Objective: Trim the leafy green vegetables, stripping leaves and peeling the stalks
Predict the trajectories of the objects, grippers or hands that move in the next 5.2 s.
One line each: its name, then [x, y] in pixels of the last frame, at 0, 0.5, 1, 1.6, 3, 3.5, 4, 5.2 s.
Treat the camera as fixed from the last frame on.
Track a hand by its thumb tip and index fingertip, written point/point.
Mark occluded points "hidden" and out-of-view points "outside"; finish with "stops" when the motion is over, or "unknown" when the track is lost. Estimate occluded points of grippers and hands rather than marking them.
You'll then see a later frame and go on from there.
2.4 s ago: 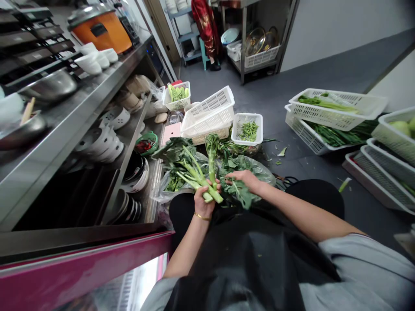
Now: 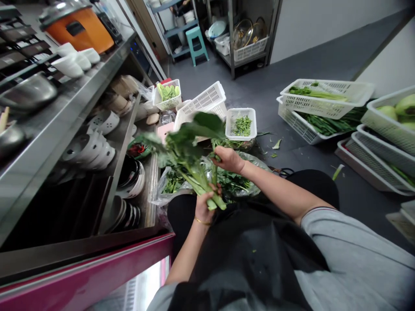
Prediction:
leafy green stalk: [214, 171] [209, 169] [203, 167] [208, 161] hidden hidden hidden hidden
leafy green stalk: [204, 181] [199, 185] [195, 188] [202, 181] [234, 168] [203, 170] [212, 174] [202, 164]
leafy green stalk: [191, 171] [192, 174] [187, 175] [195, 173] [223, 162] [188, 171] [196, 170] [191, 171]
left hand: [212, 194]/[212, 190] [202, 192]/[207, 192] [196, 195]/[202, 196] [204, 187]/[207, 187] [237, 187]/[237, 178] [206, 182]/[204, 180] [215, 185]/[212, 176] [206, 181]/[203, 179]

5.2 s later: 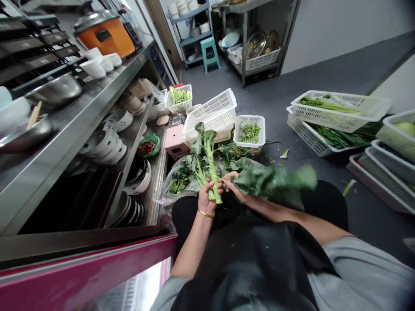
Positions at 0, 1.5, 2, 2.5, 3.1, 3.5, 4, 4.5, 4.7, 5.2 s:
leafy green stalk: [211, 167] [206, 171] [220, 180] [201, 171] [217, 175] [217, 175] [220, 170] [215, 178] [217, 179] [220, 186]
leafy green stalk: [200, 173] [194, 170] [200, 170] [192, 168] [203, 172] [202, 174] [201, 169] [205, 169] [209, 173] [215, 178]
left hand: [214, 184]/[211, 181] [210, 183]/[214, 184] [222, 189]/[216, 189] [200, 185]/[206, 187] [217, 187]/[219, 191] [219, 187]/[216, 188] [221, 190]/[215, 188] [211, 195]/[216, 195] [215, 196]/[221, 195] [217, 192]/[223, 192]

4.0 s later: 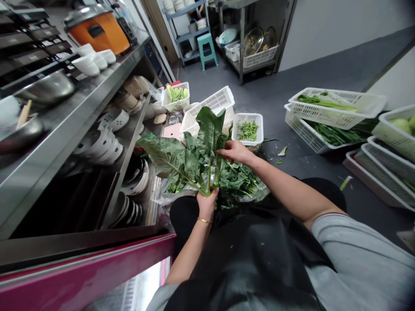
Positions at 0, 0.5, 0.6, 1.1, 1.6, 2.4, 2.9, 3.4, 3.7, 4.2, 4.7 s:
leafy green stalk: [218, 168] [212, 177] [215, 178] [218, 184] [209, 172] [210, 169] [266, 163] hidden hidden hidden hidden
leafy green stalk: [198, 168] [203, 168] [207, 172] [213, 176] [195, 168] [197, 166] [212, 164] [235, 161] [212, 163] [220, 159] [231, 164]
left hand: [219, 189]/[213, 187] [209, 194]/[214, 194] [213, 195]/[219, 194] [215, 191]/[221, 191] [212, 181]/[207, 181] [213, 176]/[210, 177] [227, 183]/[224, 180] [233, 173]/[235, 177] [215, 171]/[216, 178] [221, 174]/[217, 175] [224, 173]/[225, 176]
right hand: [217, 151]/[224, 154] [223, 153]/[223, 151] [220, 153]/[225, 153] [216, 166]/[220, 166] [242, 129]/[248, 128] [225, 182]/[227, 178] [267, 158]/[263, 163] [316, 158]/[307, 164] [229, 163]/[231, 166] [215, 169]/[219, 170] [227, 172]/[229, 176]

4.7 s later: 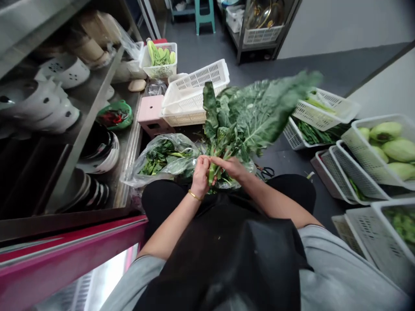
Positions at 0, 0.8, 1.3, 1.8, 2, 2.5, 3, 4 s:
leafy green stalk: [218, 149] [214, 143] [191, 149] [202, 156] [205, 154] [200, 155] [203, 164] [207, 162]
left hand: [209, 158]/[208, 161] [210, 151]/[211, 155] [197, 155]/[193, 156] [203, 155]/[205, 161] [203, 155]/[205, 159] [202, 156]/[197, 157] [204, 158]/[203, 159] [214, 164]/[206, 163]
right hand: [212, 157]/[213, 163] [211, 154]/[212, 159] [224, 167]/[228, 158] [206, 168]/[209, 171] [207, 156]/[212, 164] [214, 171]/[218, 168] [198, 183]/[204, 181] [209, 152]/[215, 155]

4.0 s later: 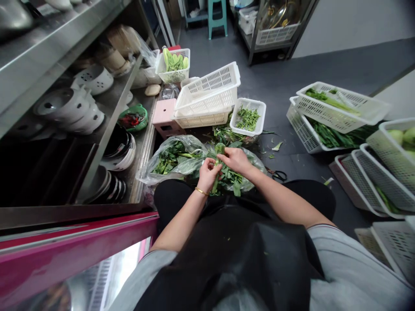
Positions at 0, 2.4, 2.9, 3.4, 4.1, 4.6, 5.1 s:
leafy green stalk: hidden hidden [182, 152] [229, 136] [229, 152] [228, 154] [216, 151]
left hand: [224, 166]/[217, 165] [188, 156]/[188, 157] [179, 156]/[180, 154] [222, 150]/[220, 149] [233, 158]/[225, 158] [227, 156]/[224, 158] [216, 148]/[219, 155]
right hand: [219, 155]/[225, 158] [279, 157]/[280, 161] [278, 163]/[280, 165] [232, 142]/[231, 150] [235, 159]/[238, 167] [234, 150]/[233, 161] [229, 174]/[231, 174]

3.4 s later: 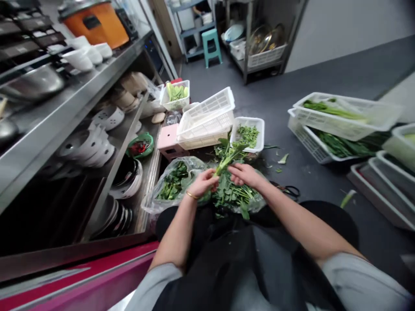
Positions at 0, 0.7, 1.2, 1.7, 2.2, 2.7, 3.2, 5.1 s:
leafy green stalk: [225, 162] [227, 178] [226, 180] [213, 178] [230, 187] [226, 189] [229, 186] [226, 192]
left hand: [219, 178]/[217, 175] [230, 186]/[223, 184] [223, 183]/[222, 185] [213, 175]/[217, 181] [227, 182]/[228, 189] [229, 187]/[227, 189] [228, 185]/[228, 187] unknown
right hand: [228, 168]/[229, 174] [233, 185]/[238, 192] [231, 176]/[232, 186] [228, 201]/[232, 200] [226, 176]/[230, 179] [222, 174]/[228, 177] [226, 184]/[234, 188] [229, 177]/[236, 183]

